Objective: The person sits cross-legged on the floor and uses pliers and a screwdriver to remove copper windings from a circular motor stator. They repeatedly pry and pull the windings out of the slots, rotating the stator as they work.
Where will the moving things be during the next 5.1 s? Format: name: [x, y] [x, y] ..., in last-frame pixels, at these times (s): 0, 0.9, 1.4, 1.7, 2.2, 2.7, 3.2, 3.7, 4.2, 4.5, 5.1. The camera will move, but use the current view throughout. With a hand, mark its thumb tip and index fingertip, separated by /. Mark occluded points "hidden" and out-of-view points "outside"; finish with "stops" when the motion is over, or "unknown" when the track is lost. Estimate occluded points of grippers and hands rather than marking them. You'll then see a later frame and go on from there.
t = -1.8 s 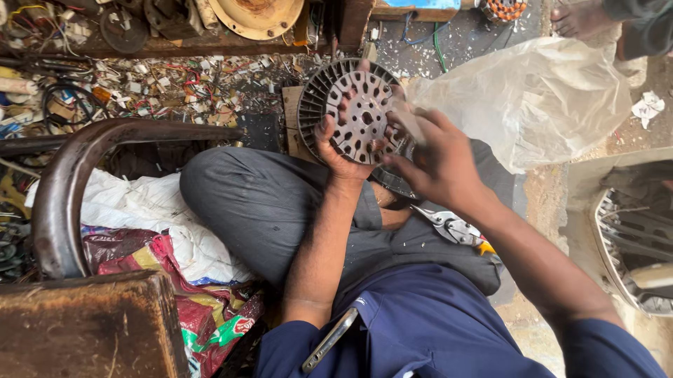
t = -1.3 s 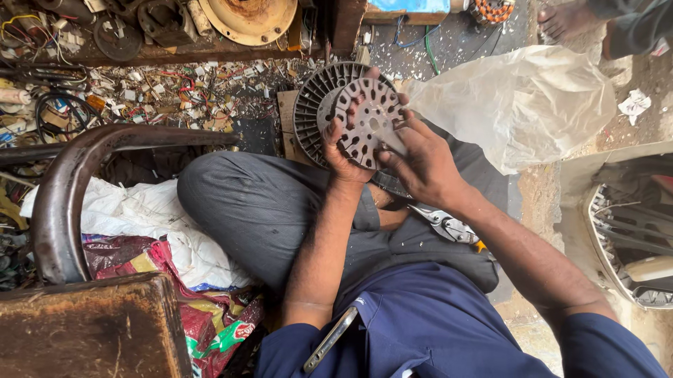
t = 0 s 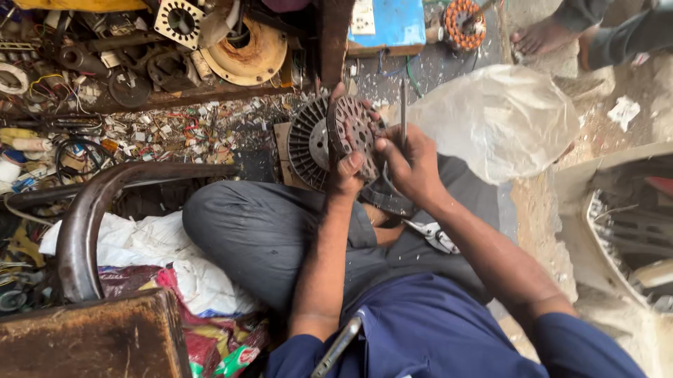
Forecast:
slotted round metal stator core: [355, 136] [331, 129] [335, 140] [340, 140] [357, 148] [349, 135] [360, 140] [360, 136] [335, 127] [337, 136] [336, 142]
orange-handled screwdriver: [404, 142] [549, 128] [408, 193] [404, 195] [407, 201] [419, 161] [397, 165] [424, 139] [506, 142] [569, 144] [463, 165]
left hand: [356, 157]/[342, 93] [276, 146]/[323, 84] [283, 144]/[337, 88] [294, 150]/[335, 89] [317, 154]/[368, 98] [308, 131]/[348, 87] [328, 134]/[369, 95] [332, 143]/[356, 92] [311, 129]/[345, 94] [292, 142]/[332, 91] [289, 144]/[334, 88]
right hand: [384, 150]/[388, 146] [517, 139]/[518, 125] [405, 199]/[415, 202] [397, 200]/[405, 202] [404, 193]/[398, 215] [394, 176]/[394, 148] [387, 163]/[385, 152] [404, 146]/[407, 144] [421, 139]/[417, 140] [553, 122]/[551, 125] [460, 166]/[455, 148]

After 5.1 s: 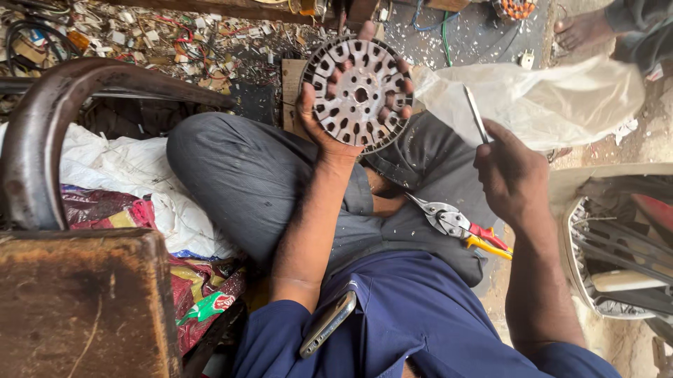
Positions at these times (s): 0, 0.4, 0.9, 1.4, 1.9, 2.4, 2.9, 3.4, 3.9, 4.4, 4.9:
slotted round metal stator core: [360, 94] [366, 100] [383, 104] [382, 101] [377, 99] [391, 105] [390, 104] [386, 106] [350, 108] [356, 89] [363, 98]
orange-handled screwdriver: [487, 144] [439, 154] [416, 160] [421, 168] [460, 147] [432, 120] [442, 103] [427, 146] [546, 113] [571, 102] [451, 175]
left hand: [306, 88]/[367, 29] [311, 92]/[377, 38] [326, 83]/[405, 43] [374, 105]/[402, 48] [325, 70]/[401, 42] [335, 81]/[411, 77] [369, 107]/[399, 63] [363, 126]/[401, 53] [299, 102]/[360, 44] [300, 91]/[372, 37] [299, 89]/[392, 44]
right hand: [484, 145]/[482, 125] [442, 164]/[437, 144] [410, 156]/[407, 175] [433, 161]/[405, 173] [431, 158]/[438, 133] [408, 132]/[418, 123] [411, 124]/[417, 119] [411, 132]/[417, 122] [517, 95]/[521, 106] [545, 99]/[568, 76] [441, 182]/[440, 165]

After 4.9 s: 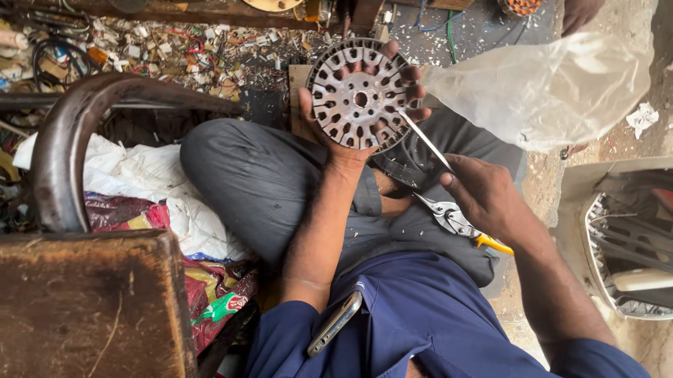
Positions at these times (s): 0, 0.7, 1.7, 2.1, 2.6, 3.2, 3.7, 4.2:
orange-handled screwdriver: [451, 171] [424, 173] [456, 168] [394, 124] [434, 111] [408, 118] [425, 112] [460, 111]
left hand: [298, 92]/[386, 45] [314, 106]/[391, 57] [295, 88]/[382, 48] [315, 92]/[372, 55] [317, 91]/[374, 53] [323, 91]/[379, 57] [327, 91]/[388, 60] [313, 87]/[379, 58]
right hand: [441, 178]/[440, 161] [420, 183]/[420, 175] [439, 180]/[445, 173] [380, 141]/[378, 113] [404, 120]/[412, 114] [394, 131]/[396, 113] [406, 129]/[407, 121] [439, 110]/[441, 111]

